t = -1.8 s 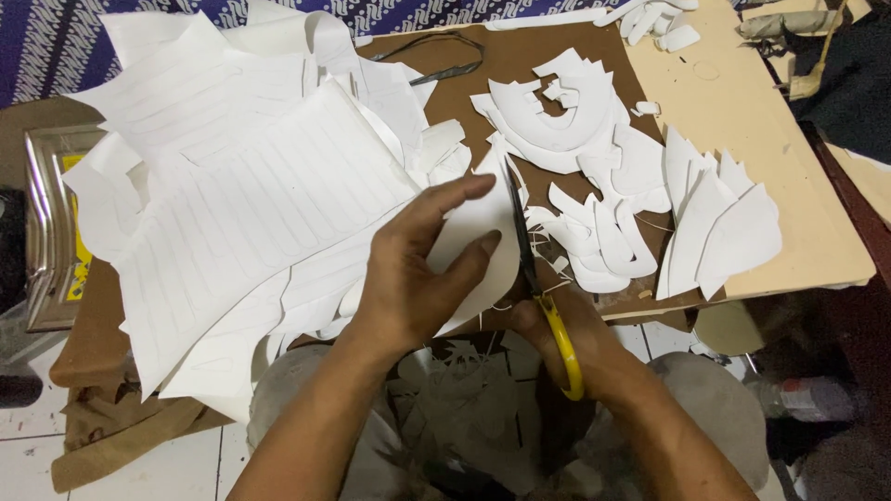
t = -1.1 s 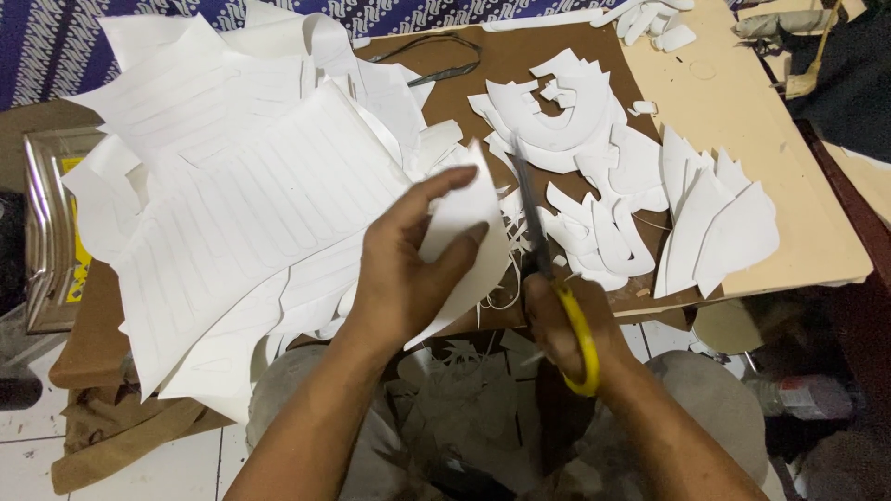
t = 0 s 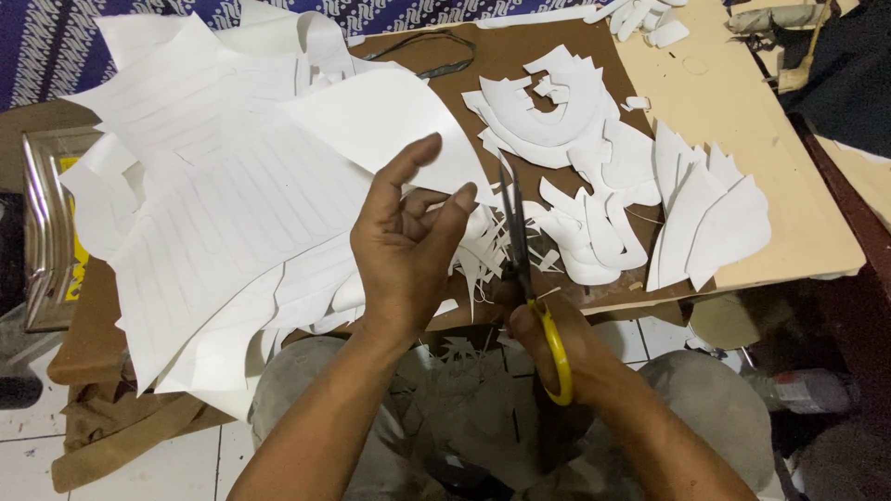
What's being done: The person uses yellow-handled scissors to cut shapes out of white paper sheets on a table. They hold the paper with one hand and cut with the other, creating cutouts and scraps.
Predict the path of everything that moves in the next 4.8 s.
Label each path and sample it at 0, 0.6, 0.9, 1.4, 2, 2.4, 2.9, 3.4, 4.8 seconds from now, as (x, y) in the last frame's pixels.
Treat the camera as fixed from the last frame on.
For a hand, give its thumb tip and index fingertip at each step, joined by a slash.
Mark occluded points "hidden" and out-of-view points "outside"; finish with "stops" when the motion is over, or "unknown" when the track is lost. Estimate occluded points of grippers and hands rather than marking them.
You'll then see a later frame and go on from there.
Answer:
yellow-handled scissors: (526, 285) (535, 287) (545, 293) (827, 279) (810, 274) (634, 240) (531, 246) (500, 225) (595, 226)
leaf-shaped white paper piece: (390, 125) (402, 130) (408, 127) (546, 209) (721, 227) stops
white sheet with parallel pencil lines: (244, 216) (244, 216) (244, 216) (244, 216) (244, 216) (244, 216) (234, 220) (237, 222) (280, 182)
left hand: (463, 198)/(431, 150) (492, 200)/(453, 148) (499, 198)/(458, 143) (575, 274)/(586, 214) (685, 295)/(703, 235) (431, 184)/(399, 140) (375, 245)/(332, 200) (331, 215)/(329, 203) (515, 206)/(475, 202)
right hand: (516, 310)/(512, 307) (517, 313)/(512, 304) (524, 306)/(531, 324) (789, 275)/(737, 289) (772, 271)/(744, 307) (616, 286)/(614, 273) (526, 289)/(546, 285) (474, 258)/(496, 264) (556, 251)/(566, 255)

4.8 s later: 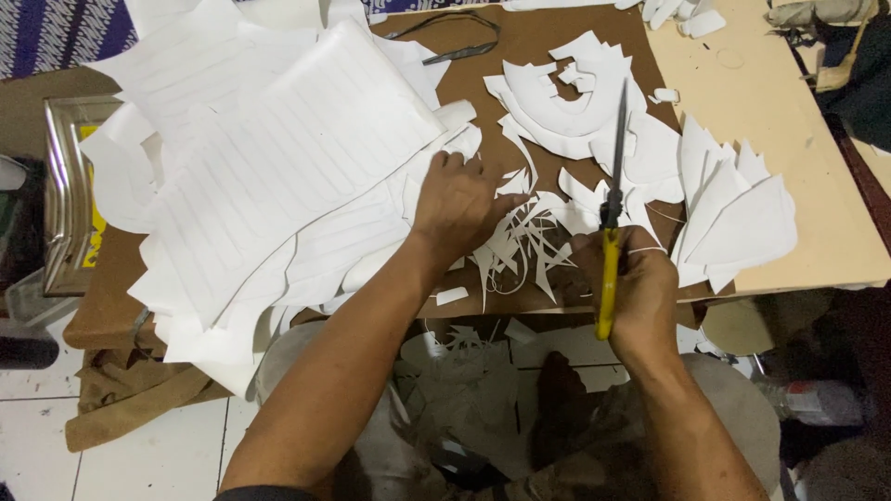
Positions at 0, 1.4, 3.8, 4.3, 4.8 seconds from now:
yellow-handled scissors: (613, 220) (571, 206) (614, 211) (592, 209) (567, 208)
white sheet with traced curved shapes: hidden hidden (185, 31) (281, 80) (349, 115)
white sheet with parallel pencil lines: (292, 160) (279, 163) (228, 195) stops
left hand: (530, 197)/(489, 190) (308, 110)/(298, 103) outside unknown
right hand: (570, 244)/(580, 249) (540, 233)/(547, 236) (601, 241)/(595, 243) (566, 254)/(570, 236) (548, 250)/(551, 240)

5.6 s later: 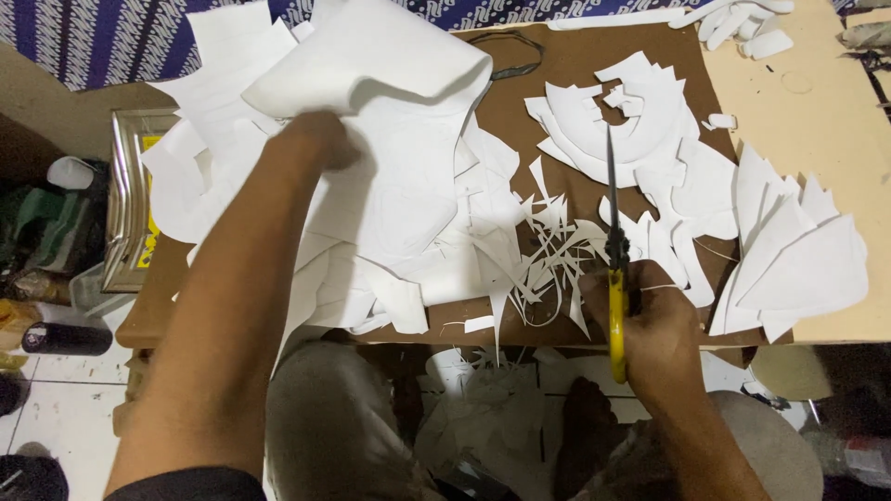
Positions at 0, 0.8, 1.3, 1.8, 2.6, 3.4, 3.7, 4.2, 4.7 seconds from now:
yellow-handled scissors: (617, 257) (628, 260) (562, 295) (550, 296) (541, 313) (563, 389) (549, 399) (563, 393) (555, 391)
white sheet with traced curved shapes: (397, 132) (376, 97) (399, 219) (397, 225) (407, 225) (413, 187) (429, 194) (454, 214) (443, 209)
left hand: (355, 145)/(334, 134) outside (349, 314)/(338, 276) (376, 341)/(379, 313) (323, 255)/(354, 262) (351, 222)/(333, 158) (375, 219)/(362, 179) (416, 237)/(399, 189) (408, 236)/(399, 196)
right hand: (576, 282)/(602, 287) (592, 286)/(606, 293) (544, 322)/(525, 338) (500, 352)/(522, 339) (514, 333)/(523, 331) (562, 431)/(535, 387) (548, 444)/(532, 424) (556, 422)/(534, 403) (545, 413)/(566, 428)

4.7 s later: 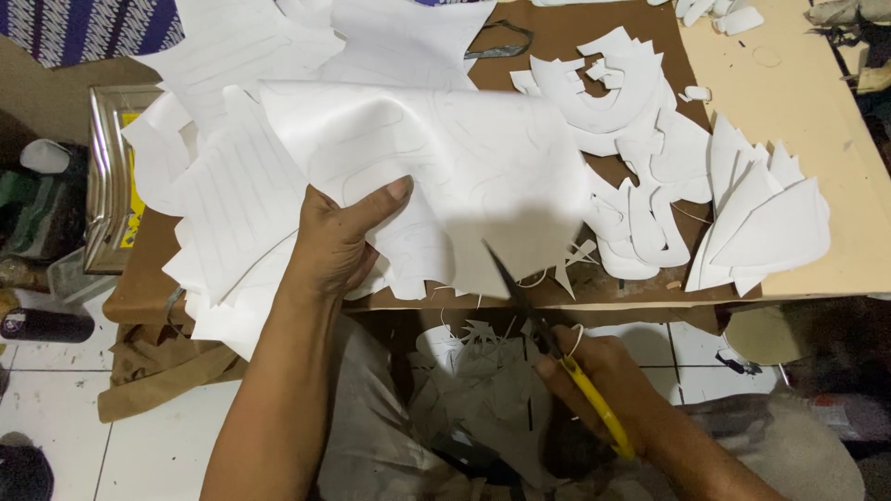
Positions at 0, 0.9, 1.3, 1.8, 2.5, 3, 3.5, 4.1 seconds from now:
yellow-handled scissors: (546, 341) (552, 328) (553, 310) (563, 311) (561, 310) (555, 320) (558, 320) (551, 332)
white sheet with traced curved shapes: (439, 160) (447, 158) (462, 155) (466, 156) (461, 173) stops
left hand: (406, 184)/(396, 149) (430, 205)/(415, 194) (448, 226)/(443, 192) (460, 229)/(455, 184) (456, 268)/(460, 240) (455, 249)/(450, 198) (447, 255)/(449, 200) (431, 252)/(429, 189)
right hand: (537, 361)/(556, 375) (539, 346)/(539, 352) (542, 341)/(529, 333) (542, 332)/(544, 360) (552, 345)/(542, 322) (543, 348)/(537, 275) (546, 344)/(536, 328) (541, 362)/(537, 363)

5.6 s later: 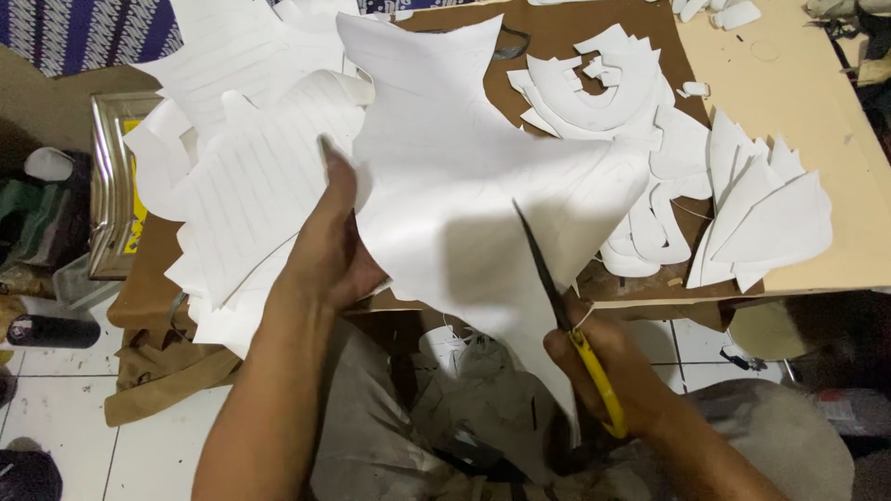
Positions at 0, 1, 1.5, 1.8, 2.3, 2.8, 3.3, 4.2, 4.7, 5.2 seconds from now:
yellow-handled scissors: (564, 320) (550, 323) (551, 318) (556, 318) (556, 325) (555, 316) (557, 315) (541, 350) (535, 344) (525, 338)
white sheet with traced curved shapes: (473, 181) (458, 161) (467, 166) (470, 165) (472, 190) (479, 201) (470, 201) (425, 168) (434, 166) (446, 164)
left hand: (324, 138)/(416, 141) (427, 237)/(423, 174) (441, 239)/(440, 176) (437, 240)/(423, 177) (435, 253)/(398, 166) (449, 271)/(431, 185) (443, 272)/(427, 182) (398, 280)/(430, 196) (425, 298)/(473, 220) (444, 305)/(471, 210)
right hand: (550, 334)/(549, 343) (541, 355)/(542, 349) (540, 343)/(546, 366) (548, 340)/(559, 368) (550, 354)/(530, 347) (554, 344)/(536, 354) (563, 350)/(538, 356) (542, 384)/(577, 386) (531, 382)/(525, 359) (514, 378)/(495, 322)

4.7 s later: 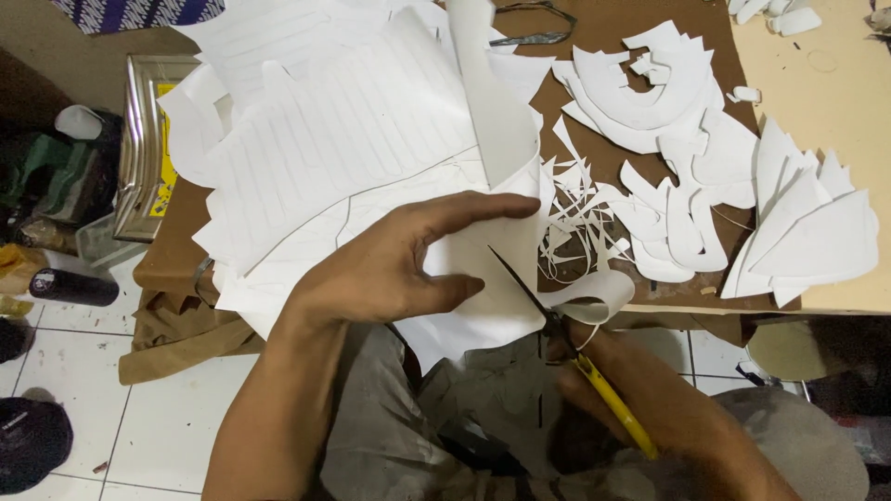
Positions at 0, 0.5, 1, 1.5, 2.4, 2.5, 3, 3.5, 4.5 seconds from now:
yellow-handled scissors: (564, 341) (557, 334) (555, 321) (595, 287) (619, 232) (685, 186) (803, 159) (703, 171) (564, 274)
white sheet with traced curved shapes: (498, 146) (509, 145) (532, 133) (452, 53) stops
long white paper strip: hidden hidden hidden (341, 139) (530, 250) (556, 229) (598, 171) (518, 181) (520, 105)
left hand: (468, 283)/(526, 207) (487, 291)/(523, 197) (481, 274)/(510, 188) (289, 40)/outside (546, 251)/(546, 229) (524, 252)/(527, 208) (468, 193)/(452, 125) (466, 181)/(449, 131) (539, 136)/(523, 83)
right hand: (558, 379)/(553, 355) (543, 373)/(526, 315) (542, 348)/(531, 292) (564, 309)/(577, 322) (576, 235)/(581, 223) (619, 204)/(648, 213) (713, 165)/(741, 185) (679, 178)/(673, 191) (556, 289)/(528, 298)

